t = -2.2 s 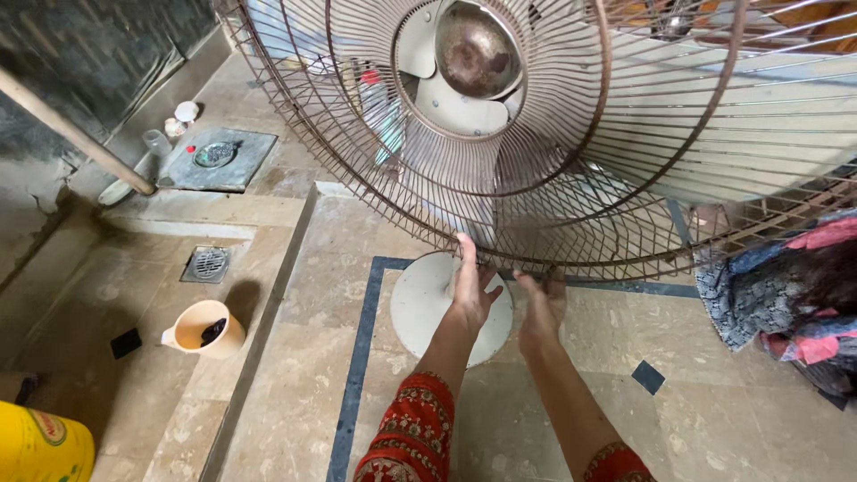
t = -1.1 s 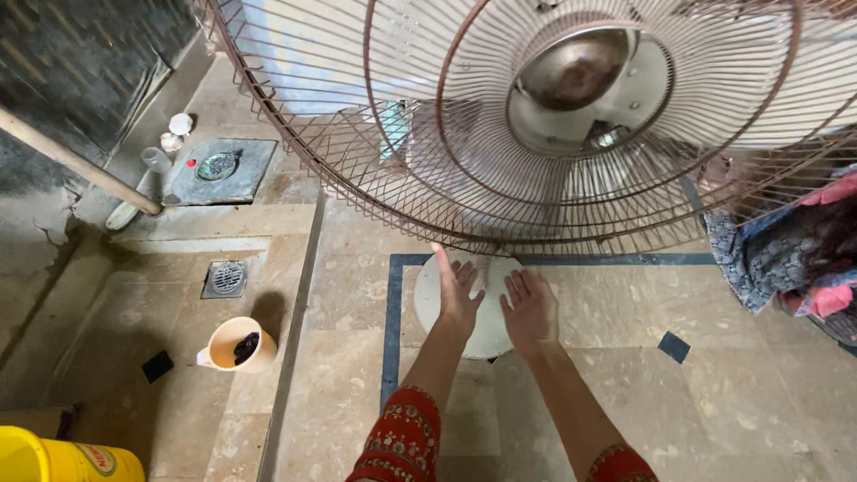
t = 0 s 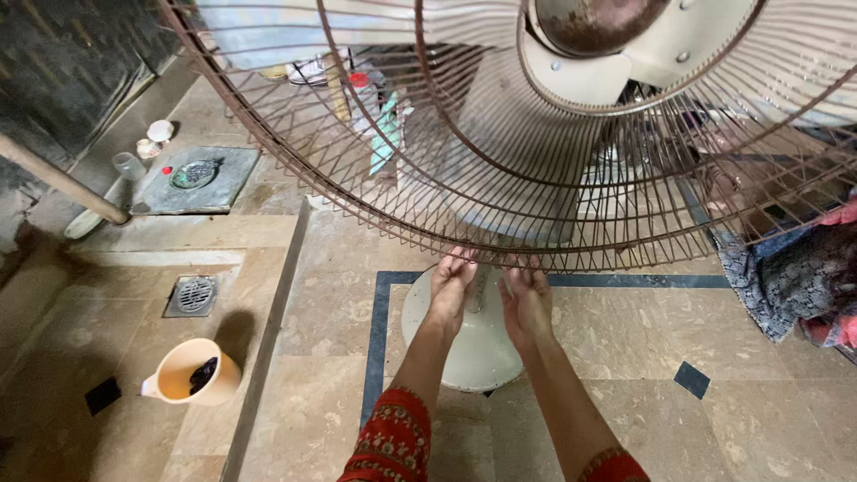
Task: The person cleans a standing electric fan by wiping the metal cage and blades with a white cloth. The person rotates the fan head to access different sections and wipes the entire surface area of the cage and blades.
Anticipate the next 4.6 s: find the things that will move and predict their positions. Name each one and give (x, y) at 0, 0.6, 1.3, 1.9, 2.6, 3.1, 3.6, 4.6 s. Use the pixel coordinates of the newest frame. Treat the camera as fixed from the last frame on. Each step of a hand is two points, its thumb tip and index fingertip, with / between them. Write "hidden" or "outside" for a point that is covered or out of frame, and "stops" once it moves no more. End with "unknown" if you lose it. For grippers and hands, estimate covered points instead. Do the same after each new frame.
pedestal fan with metal cage: (576, 74) (580, 69) (594, 68) (606, 61) (599, 68) (586, 79) (580, 102) (588, 95)
left hand: (473, 264)/(466, 245) (488, 252)/(475, 247) (465, 252)/(467, 244) (480, 263)/(466, 251) (392, 252)/(395, 247) (374, 246)/(377, 247) (389, 258)/(383, 247) (403, 244)/(399, 234)
right hand: (513, 275)/(526, 257) (518, 256)/(539, 249) (515, 267)/(516, 254) (500, 282)/(514, 260) (469, 278)/(475, 260) (444, 263)/(438, 259) (432, 276)/(436, 265) (432, 246)/(430, 242)

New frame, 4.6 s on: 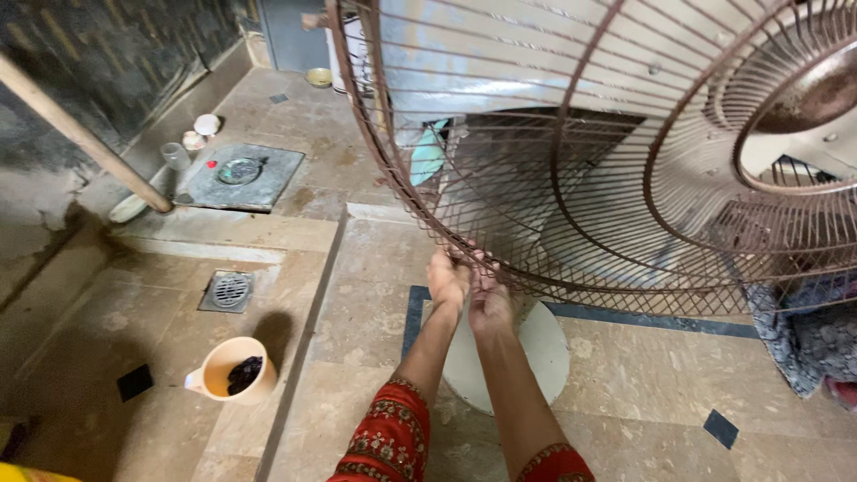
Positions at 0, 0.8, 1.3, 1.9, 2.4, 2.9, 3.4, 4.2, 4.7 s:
pedestal fan with metal cage: (683, 134) (678, 134) (682, 136) (670, 128) (697, 91) (688, 92) (708, 83) (776, 33) (737, 69)
left hand: (469, 258)/(466, 247) (392, 186)/(386, 184) (382, 198)/(382, 188) (322, 108)/(313, 97) (356, 92)/(347, 82) (336, 100)/(336, 73) (325, 91)/(320, 34) outside outside
right hand: (497, 263)/(496, 258) (456, 262)/(455, 253) (461, 270)/(455, 259) (401, 272)/(398, 260) (333, 78)/outside (336, 47)/outside (391, 38)/outside unknown

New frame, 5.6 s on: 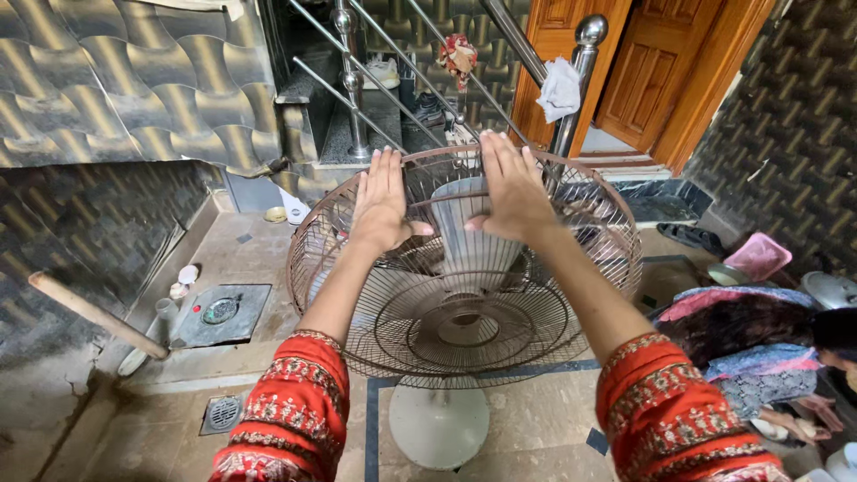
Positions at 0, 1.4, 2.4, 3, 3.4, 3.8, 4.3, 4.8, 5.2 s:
pedestal fan with metal cage: (465, 281) (488, 265) stops
white cloth: (560, 90) (560, 90) (560, 90) (560, 90) (560, 90) (556, 88) (596, 86) (624, 88) (664, 97)
left hand: (431, 235)/(391, 148) (606, 224)/(608, 152) (664, 149)/(675, 89) (637, 107)/(632, 59) (603, 109)/(587, 71) (575, 104)/(569, 80) (607, 75)/(611, 54) (626, 91)/(620, 66) (661, 102)/(674, 68)
right hand: (465, 230)/(487, 131) (675, 233)/(699, 156) (704, 156)/(721, 94) (658, 95)/(661, 48) (620, 83)/(614, 49) (615, 91)/(603, 59) (614, 86)/(612, 46) (653, 83)/(646, 56) (694, 104)/(700, 62)

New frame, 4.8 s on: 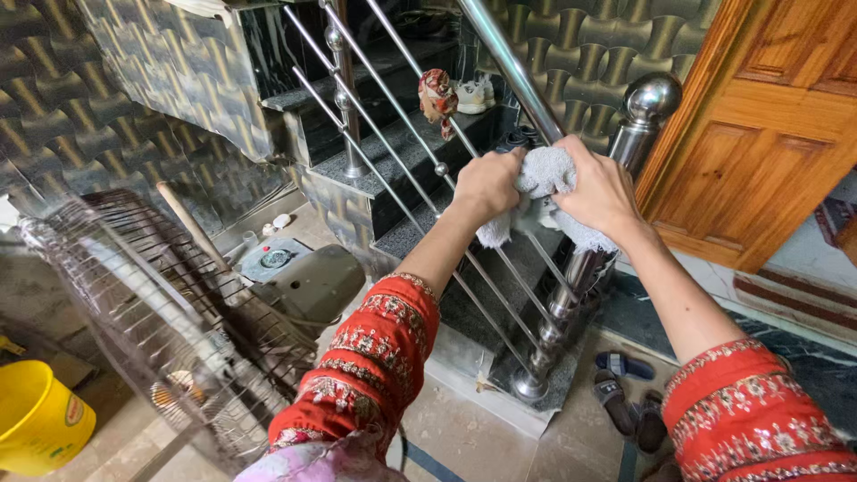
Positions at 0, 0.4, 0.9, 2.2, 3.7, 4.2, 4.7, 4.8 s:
white cloth: (546, 187) (521, 221) (409, 249) (190, 270) (150, 250) (165, 316) (174, 341) (175, 346)
left hand: (514, 192)/(523, 152) (468, 230)/(501, 182) (328, 241)/(367, 210) (82, 279)/(85, 255) (67, 258)/(53, 224) (84, 319)/(76, 297) (92, 344)/(108, 327) (90, 352)/(113, 333)
right hand: (562, 194)/(559, 147) (530, 257)/(511, 187) (408, 309)/(361, 221) (101, 327)/(28, 265) (69, 297)/(1, 230) (112, 360)/(75, 304) (112, 390)/(107, 338) (124, 396)/(135, 350)

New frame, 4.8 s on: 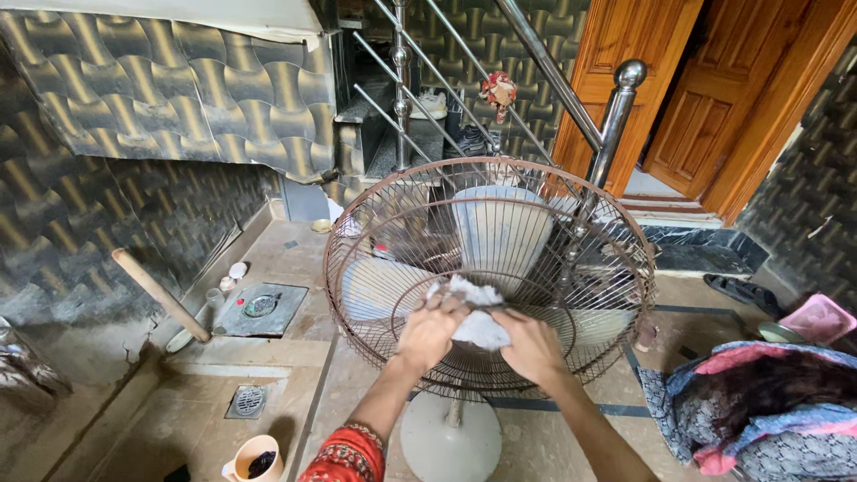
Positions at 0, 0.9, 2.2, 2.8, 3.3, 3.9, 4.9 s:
white cloth: (475, 315) (433, 328) (457, 333) (478, 299) (534, 175) (510, 213) (492, 292)
left hand: (440, 335)/(469, 302) (429, 263)/(404, 258) (473, 275)/(436, 262) (482, 327)/(502, 251) (479, 183)/(514, 133) (455, 239)/(501, 189) (448, 310)/(475, 270)
right hand: (516, 342)/(491, 309) (464, 305)/(479, 258) (446, 348)/(469, 277) (517, 319)/(503, 273) (551, 198)/(522, 146) (532, 241)/(502, 203) (510, 314)/(483, 281)

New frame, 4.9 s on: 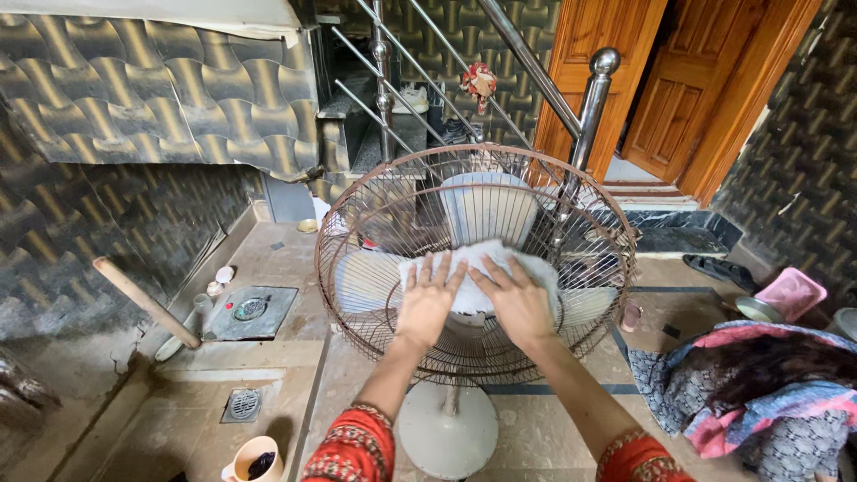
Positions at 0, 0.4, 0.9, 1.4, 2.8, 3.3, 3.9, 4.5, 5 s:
white cloth: (479, 277) (458, 178) (457, 190) (455, 201) (526, 206) (512, 279) (453, 264) (410, 194) (420, 215)
left hand: (438, 297)/(462, 257) (402, 211)/(426, 155) (409, 224)/(426, 171) (405, 232)/(426, 182) (488, 226)/(516, 184) (475, 298)/(501, 261) (405, 301)/(423, 252) (366, 235)/(373, 180) (385, 253)/(389, 208)
right hand: (498, 297)/(471, 266) (468, 195)/(438, 168) (470, 210)/(433, 180) (462, 218)/(431, 192) (563, 235)/(523, 201) (539, 307)/(509, 276) (471, 282)/(441, 258) (425, 214)/(387, 189) (436, 237)/(404, 215)

